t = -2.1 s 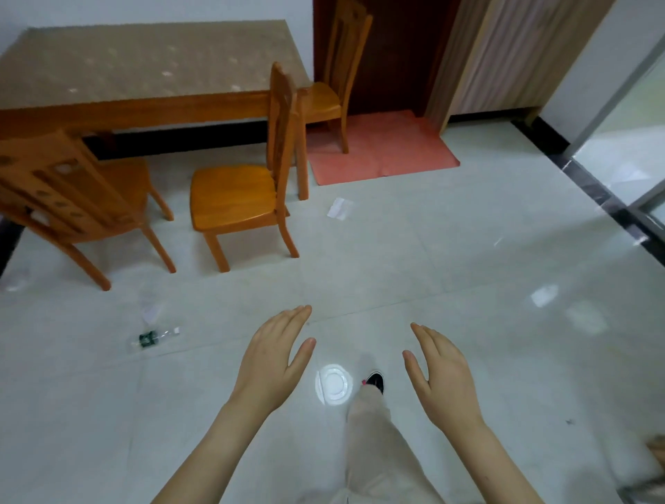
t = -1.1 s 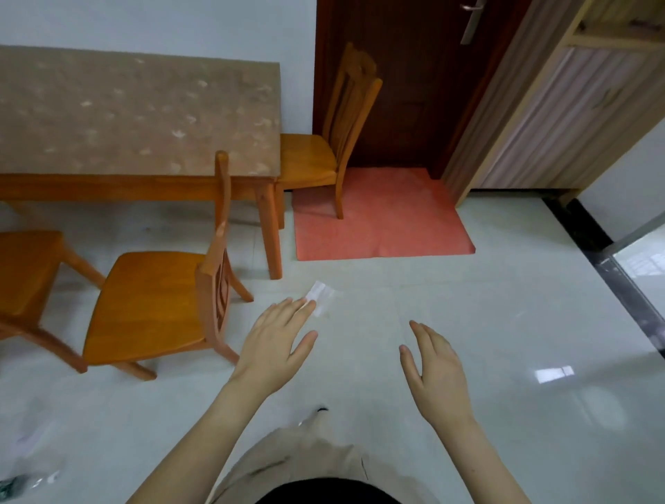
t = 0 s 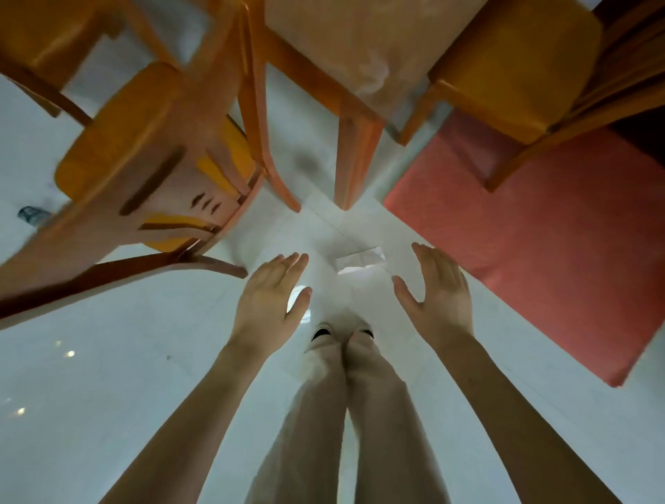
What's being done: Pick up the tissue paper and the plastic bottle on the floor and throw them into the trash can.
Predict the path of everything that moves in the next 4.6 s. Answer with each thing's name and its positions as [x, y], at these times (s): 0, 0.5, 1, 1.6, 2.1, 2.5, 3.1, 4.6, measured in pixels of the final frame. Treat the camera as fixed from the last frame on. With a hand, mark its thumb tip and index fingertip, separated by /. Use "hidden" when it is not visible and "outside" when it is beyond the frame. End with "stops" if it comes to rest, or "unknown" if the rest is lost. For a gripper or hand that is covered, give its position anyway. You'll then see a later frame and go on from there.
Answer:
white tissue paper: [359, 260] [359, 260] [358, 258] [361, 274] [436, 320] outside outside outside
left hand: [307, 287]/[301, 259] [321, 270]/[318, 257] [318, 275]/[315, 264] [325, 284]/[322, 271] [342, 344]/[331, 301] outside outside outside
right hand: [397, 277]/[417, 249] [360, 267]/[367, 252] [354, 264]/[356, 256] [366, 275]/[365, 271] [446, 320]/[441, 314] outside outside outside

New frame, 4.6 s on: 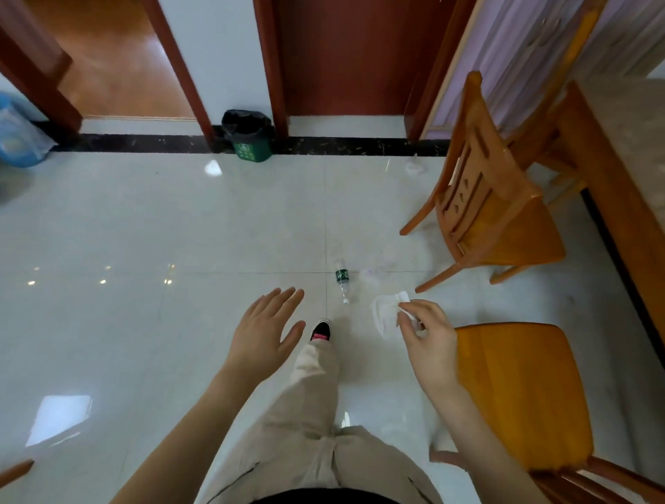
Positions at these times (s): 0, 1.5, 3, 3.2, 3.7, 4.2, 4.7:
white tissue paper: [392, 313] [365, 283] [356, 109] [321, 95] [242, 30] [232, 5] [236, 64]
plastic bottle with green label: [343, 279] [344, 274] [284, 109] [246, 93] [165, 25] [174, 19] [208, 69]
left hand: [301, 321]/[300, 293] [350, 285]/[338, 280] [305, 132]/[272, 115] [267, 115]/[236, 101] [177, 43]/[150, 28] [184, 24]/[163, 24] [213, 73]/[200, 70]
right hand: [404, 316]/[401, 307] [371, 281]/[370, 280] [365, 108]/[359, 97] [331, 95]/[325, 84] [250, 29]/[244, 21] [238, 2]/outside [243, 63]/[242, 61]

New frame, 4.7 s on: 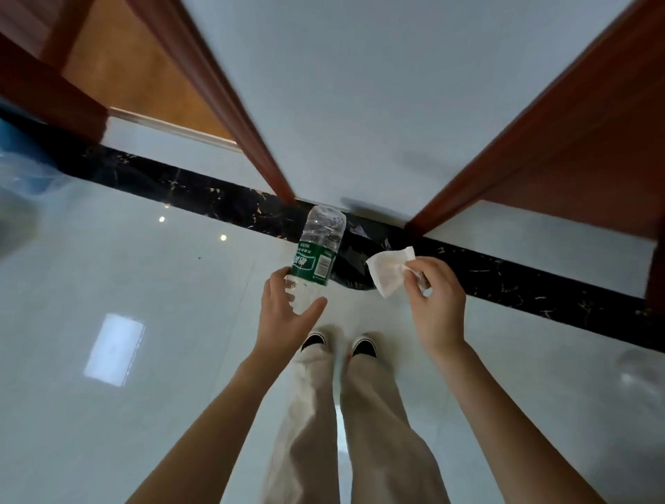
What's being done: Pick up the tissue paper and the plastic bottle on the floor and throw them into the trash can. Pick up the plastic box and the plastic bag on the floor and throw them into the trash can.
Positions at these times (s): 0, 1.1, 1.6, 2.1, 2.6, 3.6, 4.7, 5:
plastic bottle with green label: [315, 260] [345, 255] [350, 257] hidden hidden hidden hidden hidden
left hand: [324, 299]/[294, 269] [333, 278]/[326, 255] [342, 269]/[337, 243] [333, 235]/[330, 210] [293, 389]/[335, 251] unknown
right hand: [412, 274]/[410, 267] [391, 265]/[400, 249] [392, 270]/[396, 255] [392, 252]/[405, 233] [589, 388]/[575, 291] unknown

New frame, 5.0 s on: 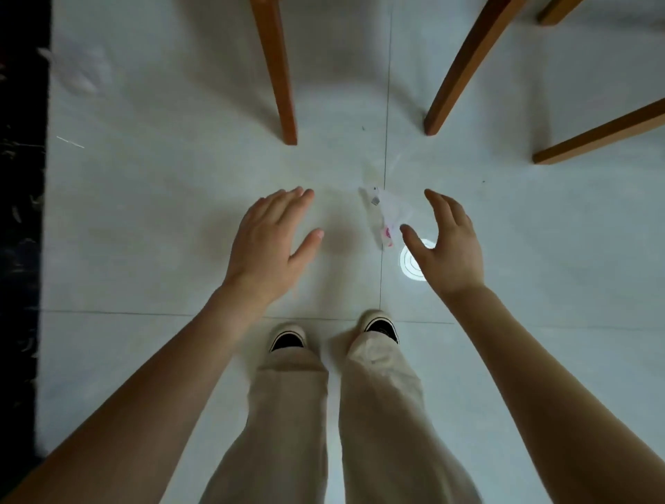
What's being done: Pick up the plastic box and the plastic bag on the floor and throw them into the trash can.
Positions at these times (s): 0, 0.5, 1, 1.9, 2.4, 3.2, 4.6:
clear plastic box: [386, 216] [386, 216] [367, 231] hidden hidden hidden [133, 19]
crumpled translucent plastic bag: [81, 68] [81, 68] [81, 68] [81, 68] [81, 68] [81, 68] [96, 64]
left hand: [317, 230]/[307, 195] [322, 233]/[316, 211] [299, 260]/[293, 228] unknown
right hand: [404, 225]/[430, 192] [381, 229]/[400, 198] [360, 251]/[381, 206] unknown

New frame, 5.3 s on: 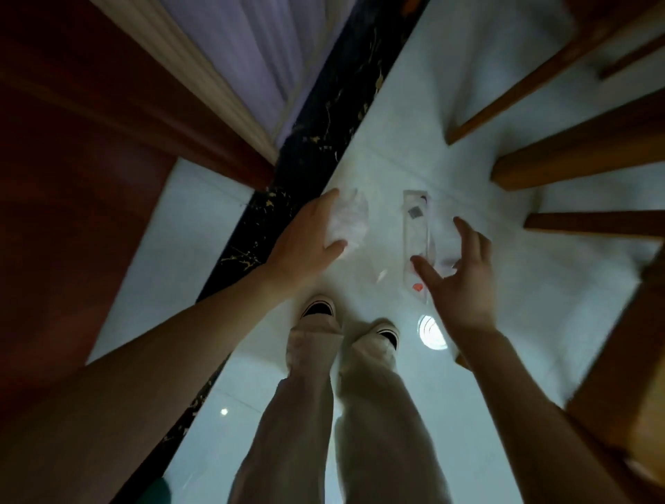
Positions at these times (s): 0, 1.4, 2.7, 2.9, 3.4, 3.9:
clear plastic box: [429, 243] hidden hidden outside outside outside
crumpled translucent plastic bag: [348, 221] hidden hidden outside outside outside

